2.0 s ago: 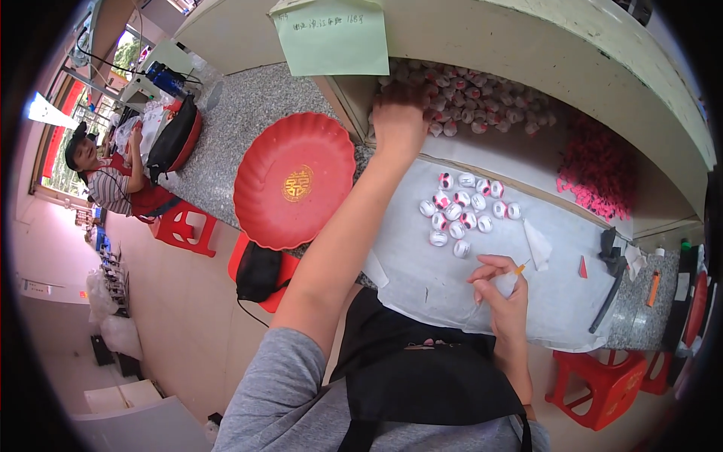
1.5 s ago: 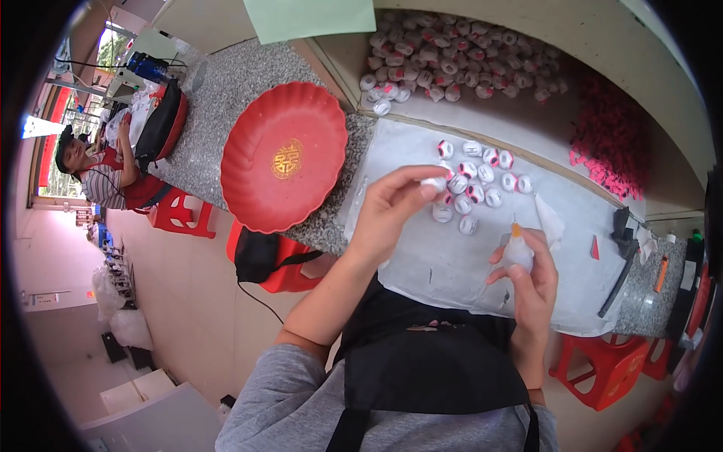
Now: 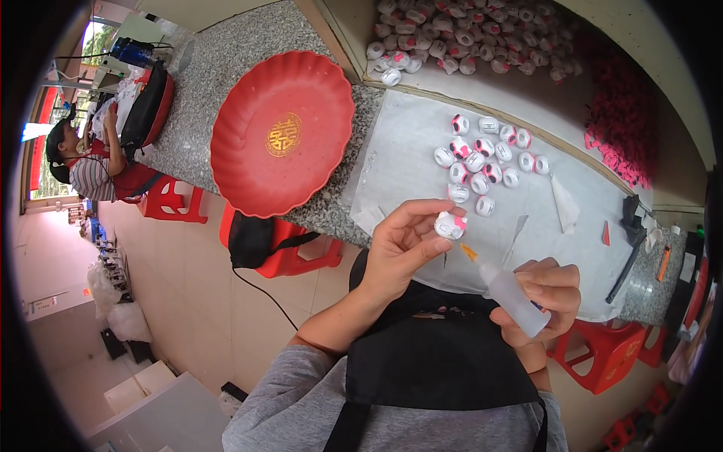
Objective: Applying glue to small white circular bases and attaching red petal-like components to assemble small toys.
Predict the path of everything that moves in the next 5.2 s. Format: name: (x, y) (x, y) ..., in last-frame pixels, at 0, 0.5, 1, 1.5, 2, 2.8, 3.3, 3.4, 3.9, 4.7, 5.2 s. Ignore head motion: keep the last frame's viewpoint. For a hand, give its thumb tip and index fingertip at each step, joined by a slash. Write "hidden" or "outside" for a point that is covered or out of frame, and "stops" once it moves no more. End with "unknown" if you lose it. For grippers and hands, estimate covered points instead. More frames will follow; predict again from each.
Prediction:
translucent glue bottle with orange nozzle: (514, 297) (522, 295) (522, 296) (520, 297) (510, 297) (584, 207) (606, 113) (614, 117) (530, 212) (503, 218) (483, 224)
small white round toy base: (451, 226) (454, 225) (458, 227) (457, 227) (455, 230) (409, 201) (408, 197) (413, 194) (430, 194) (442, 204) (433, 205)
small pink petal piece: hidden hidden hidden hidden hidden hidden hidden hidden (477, 208) (445, 214) (440, 213)
left hand: (448, 244)/(448, 204) (451, 245)/(450, 203) (457, 246)/(456, 206) (454, 246)/(454, 206) (455, 250)/(458, 218) (413, 218)/(404, 184) (412, 215)/(403, 181) (415, 212)/(406, 178) (430, 214)/(425, 179) (440, 224)/(440, 194) (428, 218)/(432, 188)
right hand: (484, 316)/(528, 290) (492, 312)/(536, 288) (491, 314)/(535, 289) (491, 315)/(536, 288) (486, 310)/(529, 288) (568, 208)/(585, 199) (593, 113)/(591, 89) (602, 114)/(603, 94) (487, 211)/(494, 205) (460, 219)/(467, 210) (444, 232)/(460, 185)

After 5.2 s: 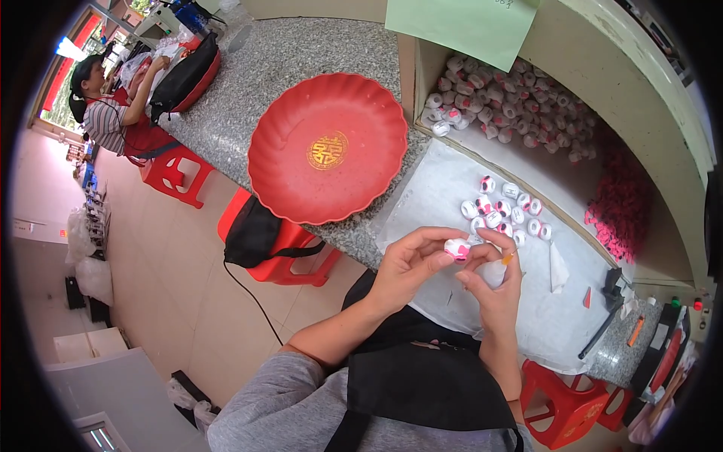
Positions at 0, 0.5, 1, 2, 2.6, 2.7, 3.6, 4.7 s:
translucent glue bottle with orange nozzle: (494, 271) (492, 272) (498, 272) (498, 276) (510, 284) (516, 287) (558, 292) (557, 291)
small white round toy base: (456, 249) (461, 259) (464, 262) (464, 265) (457, 207) (454, 173) hidden (479, 205)
small pink petal piece: (461, 257) (465, 265) (469, 268) (468, 271) hidden hidden hidden hidden
left hand: (450, 259)/(458, 234) (452, 269)/(462, 248) (457, 268)/(469, 248) (458, 274)/(466, 255) (461, 215)/(465, 194) (459, 182)/(460, 164) (544, 236)/(558, 208) (511, 88)/(514, 69)
right hand: (460, 273)/(480, 236) (457, 275)/(466, 244) (464, 275)/(471, 252) (468, 276)/(471, 254) (488, 278)/(492, 251) (493, 285)/(497, 260) (541, 283)/(551, 266) (539, 283)/(548, 267)

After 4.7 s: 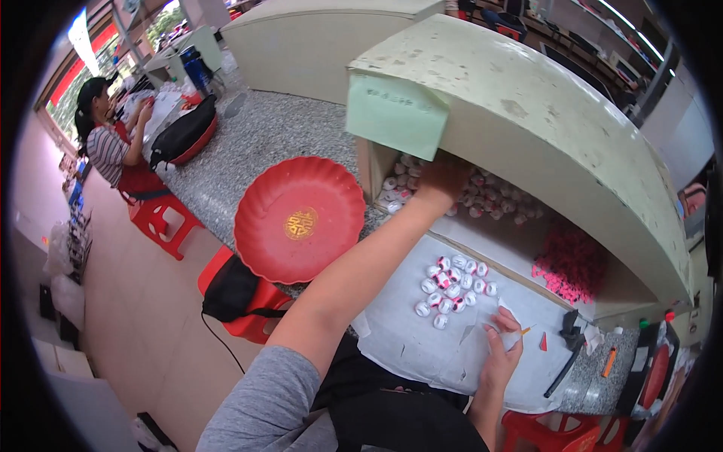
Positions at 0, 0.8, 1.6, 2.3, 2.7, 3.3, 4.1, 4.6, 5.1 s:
translucent glue bottle with orange nozzle: (509, 339) (508, 343) (488, 342) (487, 335) (479, 335) (526, 330) (480, 363) (475, 361) (473, 364)
small white round toy base: hidden (417, 311) (417, 307) (424, 307) (426, 300) (438, 310) (431, 319) stops
left hand: (462, 167)/(466, 149) (414, 317)/(425, 301) (416, 317)/(422, 300) (423, 320)/(429, 295) (423, 316)/(428, 291) (434, 325)/(439, 300) (428, 333)/(430, 307) stops
right hand: (491, 334)/(499, 320) (498, 329)/(506, 316) (473, 329)/(483, 317) (472, 338)/(488, 318) (473, 340)/(482, 317) (526, 340)/(533, 318) (461, 370)/(494, 358) (450, 369)/(488, 357) (446, 372)/(485, 359)

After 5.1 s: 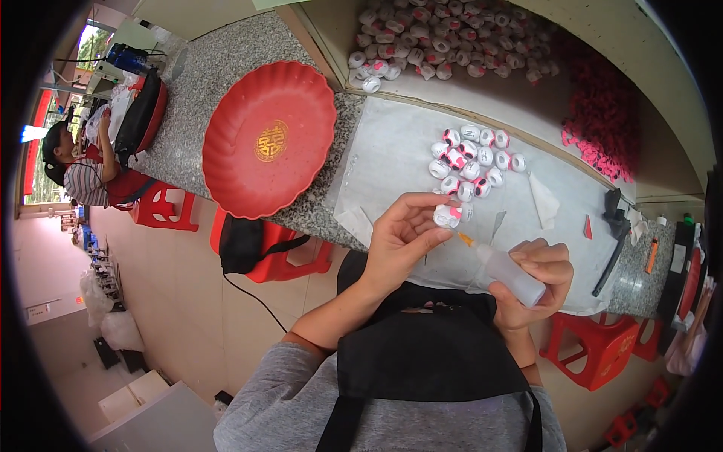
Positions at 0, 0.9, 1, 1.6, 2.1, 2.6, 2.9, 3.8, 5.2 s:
translucent glue bottle with orange nozzle: (512, 275) (511, 280) (510, 280) (511, 280) (507, 279) (511, 279) (564, 226) (571, 176) (489, 233)
small white round toy base: (447, 216) (450, 220) (450, 219) (451, 221) (451, 224) (451, 221) (407, 194) (409, 194) (438, 217)
small pink petal piece: hidden hidden hidden hidden hidden hidden hidden (537, 156) (439, 226)
left hand: (447, 236)/(444, 201) (451, 238)/(447, 203) (449, 238)/(446, 203) (451, 240)/(448, 204) (452, 242)/(453, 209) (449, 239)/(451, 209) (415, 213)/(406, 178) (411, 211)/(404, 179) (431, 231)/(436, 207)
right hand: (477, 288)/(526, 266) (476, 291)/(525, 274) (481, 292)/(526, 273) (482, 291)/(527, 272) (477, 289)/(522, 273) (479, 285)/(524, 271) (551, 225)/(575, 214) (541, 170)/(549, 168) (452, 229)/(455, 224)

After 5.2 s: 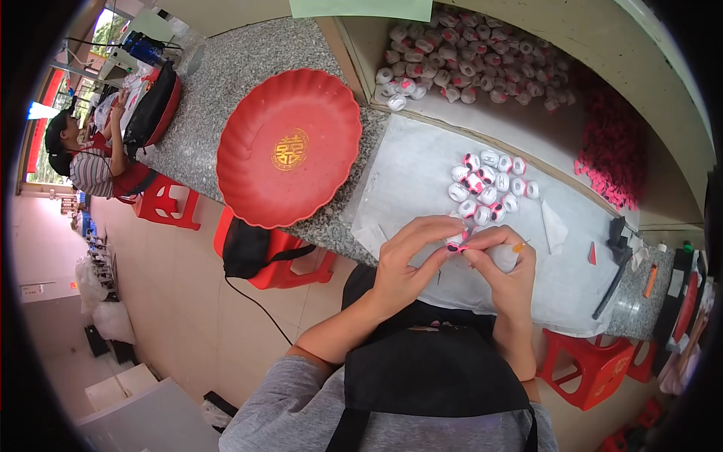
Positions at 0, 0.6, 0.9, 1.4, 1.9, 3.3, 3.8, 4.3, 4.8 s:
translucent glue bottle with orange nozzle: (504, 258) (487, 259) (490, 255) (493, 253) (494, 255) (492, 273) (505, 262) (536, 266) (540, 264)
small white round toy base: (456, 240) (451, 241) (457, 249) (460, 249) (459, 241) (456, 269) (447, 211) (438, 194) (438, 194)
small pink petal piece: (456, 249) (454, 250) (461, 256) (464, 256) (460, 249) (458, 275) hidden hidden hidden
left hand: (448, 253)/(456, 230) (442, 251)/(448, 226) (444, 259)/(452, 235) (449, 258)/(455, 238) (449, 256)/(456, 230) (450, 282)/(453, 257) (446, 221)/(445, 199) (499, 119)/(505, 103) (493, 102)/(503, 89)
right hand: (469, 252)/(473, 248) (454, 264)/(467, 223) (453, 263)/(459, 235) (457, 264)/(464, 237) (463, 258)/(461, 227) (455, 281)/(457, 252) (481, 260)/(481, 223) (516, 260)/(517, 239) (519, 260)/(529, 237)

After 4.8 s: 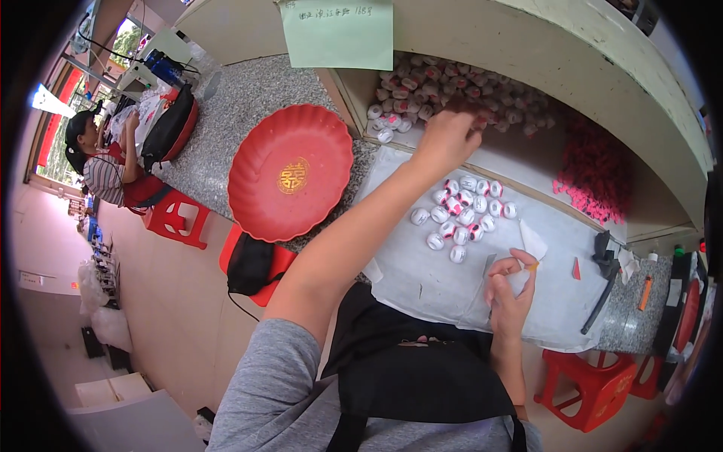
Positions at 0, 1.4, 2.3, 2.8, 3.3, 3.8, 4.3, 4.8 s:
translucent glue bottle with orange nozzle: (519, 280) (485, 308) (480, 314) (485, 315) (483, 318) (478, 320) (502, 300) (573, 200)
small white round toy base: hidden (433, 253) (435, 259) (437, 261) (441, 264) (442, 264) (422, 251) (417, 243)
left hand: (474, 133)/(483, 120) (431, 268)/(432, 237) (434, 273)/(437, 243) (433, 275)/(437, 245) (439, 280)/(442, 248) (438, 281)/(446, 253) (422, 268)/(422, 236) (419, 260)/(416, 225)
right hand: (498, 277)/(508, 255) (454, 324)/(500, 304) (452, 328)/(494, 311) (463, 327)/(503, 312) (461, 328)/(501, 314) (454, 331)/(493, 315) (486, 304)/(521, 294) (566, 198)/(570, 188)

